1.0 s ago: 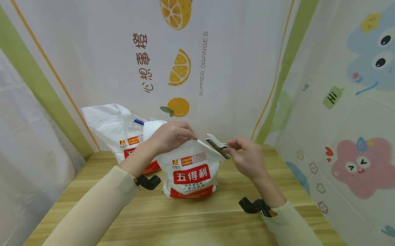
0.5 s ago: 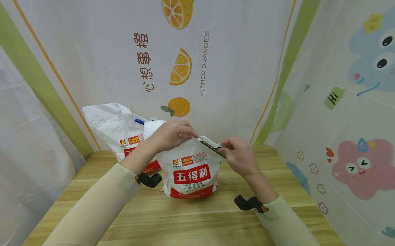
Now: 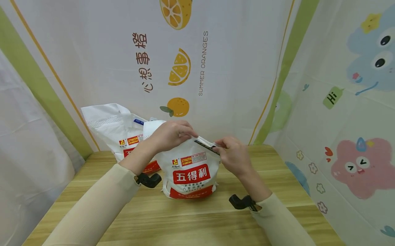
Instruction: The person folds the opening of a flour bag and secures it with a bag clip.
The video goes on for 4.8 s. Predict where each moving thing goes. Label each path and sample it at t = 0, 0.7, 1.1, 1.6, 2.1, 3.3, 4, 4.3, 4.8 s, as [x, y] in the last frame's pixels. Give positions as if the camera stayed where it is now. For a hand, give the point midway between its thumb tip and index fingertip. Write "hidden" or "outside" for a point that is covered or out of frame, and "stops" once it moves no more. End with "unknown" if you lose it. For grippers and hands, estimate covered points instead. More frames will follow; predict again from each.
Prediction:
left hand: [191, 139] [191, 138] [191, 138] [191, 133] [192, 129] [189, 124] [186, 119] [177, 115] [149, 125]
right hand: [211, 148] [207, 148] [207, 148] [216, 156] [217, 159] stops

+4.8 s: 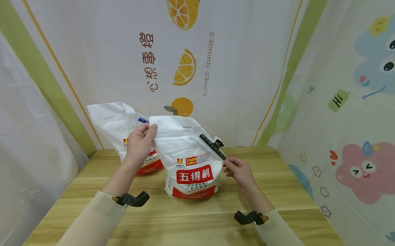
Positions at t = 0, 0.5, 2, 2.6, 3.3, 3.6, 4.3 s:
left hand: [154, 124] [151, 126] [172, 148] [169, 150] [193, 164] [183, 158] [161, 151]

